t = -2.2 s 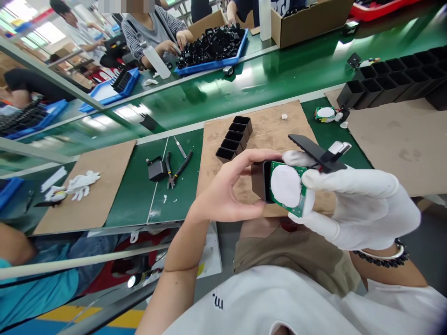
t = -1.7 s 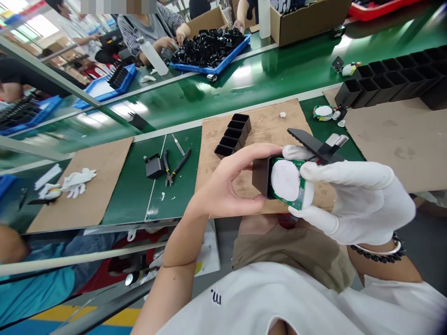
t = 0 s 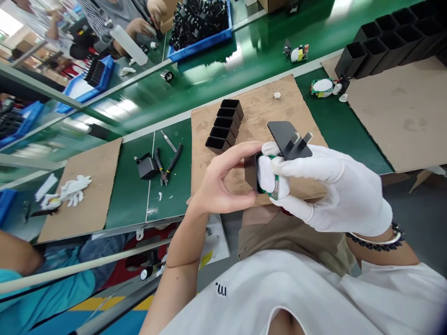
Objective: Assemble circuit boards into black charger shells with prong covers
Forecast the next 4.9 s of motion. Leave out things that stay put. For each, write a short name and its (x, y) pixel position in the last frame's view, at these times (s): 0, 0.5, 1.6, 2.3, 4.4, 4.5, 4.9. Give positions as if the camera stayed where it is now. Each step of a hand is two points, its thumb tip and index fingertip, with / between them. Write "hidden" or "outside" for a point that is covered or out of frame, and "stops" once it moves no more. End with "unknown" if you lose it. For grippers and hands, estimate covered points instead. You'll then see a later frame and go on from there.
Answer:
black charger shell: (251, 173) (254, 174) (263, 175) hidden (279, 150) (281, 151) (274, 158)
circuit board with prong cover: (298, 53) (298, 53) (298, 53) (298, 53) hidden (179, 79) (193, 153)
left hand: (256, 192)/(267, 146) (256, 193)/(263, 151) (267, 188)/(258, 167) (269, 182)/(255, 166) unknown
right hand: (275, 191)/(259, 181) (274, 185)/(259, 190) (264, 164)/(260, 160) unknown

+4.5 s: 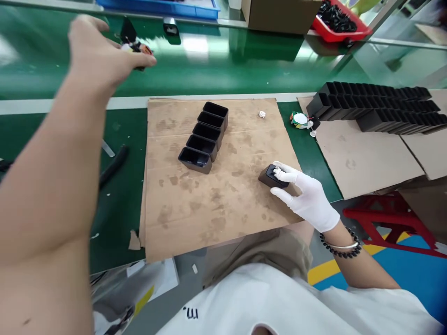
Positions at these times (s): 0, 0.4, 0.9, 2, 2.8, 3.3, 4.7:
black charger shell: (271, 176) (268, 186) (248, 204) (251, 191) (252, 190) (261, 161) (202, 67)
circuit board with prong cover: (138, 50) (155, 167) (156, 171) (156, 171) (156, 171) (156, 171) hidden
left hand: (146, 40)/(97, 28) (188, 180)/(152, 146) (242, 206)/(249, 194) (234, 196)/(239, 182) (237, 194)/(247, 186) (168, 203)/(150, 181) (55, 236)/outside
right hand: (273, 187)/(271, 175) (272, 190)/(268, 183) (255, 211)/(246, 205) (254, 198)/(249, 194) (263, 197)/(256, 190) (271, 151)/(259, 156) (140, 192)/(137, 194)

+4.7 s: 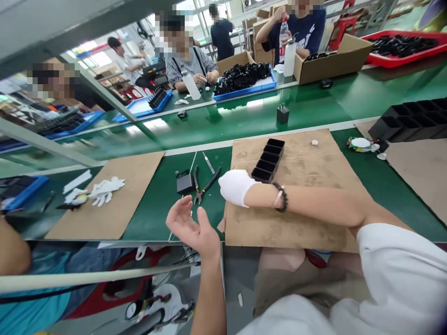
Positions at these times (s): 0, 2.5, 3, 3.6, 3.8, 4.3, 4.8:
circuit board with prong cover: hidden (360, 233) (355, 226) (346, 222) (329, 215) (308, 213) (316, 215)
black charger shell: (261, 176) (338, 216) (335, 214) (330, 212) (321, 210) (304, 217) (315, 215)
left hand: (202, 205)/(183, 200) (334, 219)/(337, 221) (333, 220)/(334, 219) (331, 218)/(331, 222) (324, 215)/(319, 222) (318, 217)/(306, 213) (326, 231)/(315, 201)
right hand: (229, 193)/(227, 194) (350, 248)/(385, 231) (352, 242)/(397, 228) (351, 237)/(360, 221) (341, 223)/(333, 210) (316, 227)/(312, 207) (330, 205)/(320, 197)

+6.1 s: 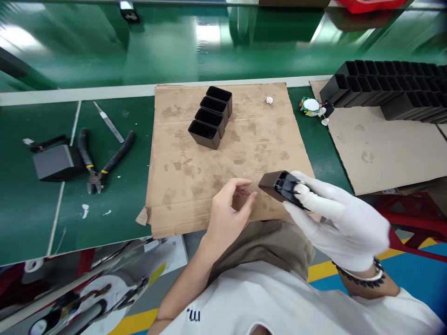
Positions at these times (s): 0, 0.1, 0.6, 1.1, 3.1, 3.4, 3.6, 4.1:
black charger shell: (276, 185) (263, 181) (265, 176) (268, 164) (199, 18) stops
black charger shell: (204, 134) (204, 134) (204, 134) (204, 134) (204, 134) (204, 134) (204, 134) (194, 139)
black charger shell: (210, 119) (210, 119) (210, 119) (210, 119) (210, 119) (210, 119) (210, 119) (198, 118)
left hand: (252, 193)/(251, 186) (247, 191)/(245, 181) (259, 186)/(262, 172) (243, 176)/(246, 168) unknown
right hand: (260, 191)/(258, 175) (256, 193)/(254, 174) (271, 192)/(260, 182) (270, 182)/(264, 171) (324, 65)/(327, 62) (278, 137)/(269, 124) (234, 139)/(219, 116) (227, 116)/(210, 103)

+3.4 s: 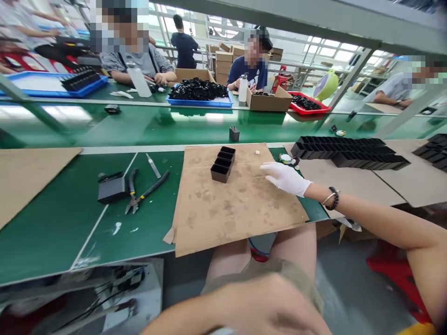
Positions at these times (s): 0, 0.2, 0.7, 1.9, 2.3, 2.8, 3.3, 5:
black charger shell: (219, 173) (219, 173) (210, 175) (209, 175) (212, 175) (212, 179) (208, 170) (239, 187)
black charger shell: (222, 164) (222, 164) (214, 163) (215, 162) (212, 164) (211, 169) (200, 164) (198, 164)
black charger shell: (225, 156) (225, 156) (223, 158) (223, 159) (225, 157) (225, 158) (223, 161) (208, 164)
black charger shell: (228, 151) (228, 151) (227, 153) (227, 154) (228, 151) (228, 152) (229, 155) (217, 162)
right hand: (265, 176)/(259, 168) (237, 175)/(228, 162) (232, 162)/(223, 155) (223, 178)/(218, 166) (230, 171)/(220, 161) (230, 167)/(229, 145) (231, 165)/(232, 159) (263, 115)/(264, 116)

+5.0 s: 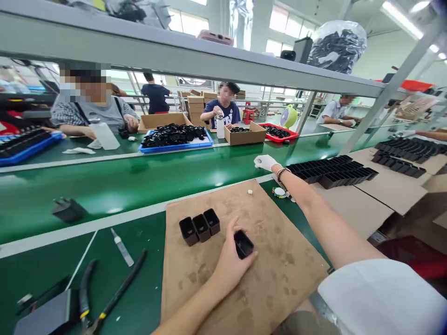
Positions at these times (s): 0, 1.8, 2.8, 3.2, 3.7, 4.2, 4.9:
circuit board with prong cover: hidden (260, 240) (253, 246) (250, 244) (257, 248) (255, 248) hidden
left hand: (253, 251)/(238, 219) (263, 256)/(248, 237) (261, 249)/(247, 236) (263, 254)/(247, 234) (268, 268)/(257, 235) (262, 271)/(259, 235) (256, 248)/(237, 240)
right hand: (249, 155)/(249, 154) (253, 246)/(243, 232) (250, 253)/(247, 251) (249, 261)/(242, 250) (258, 241)/(246, 235) (262, 240)/(250, 225) (248, 242)/(239, 236)

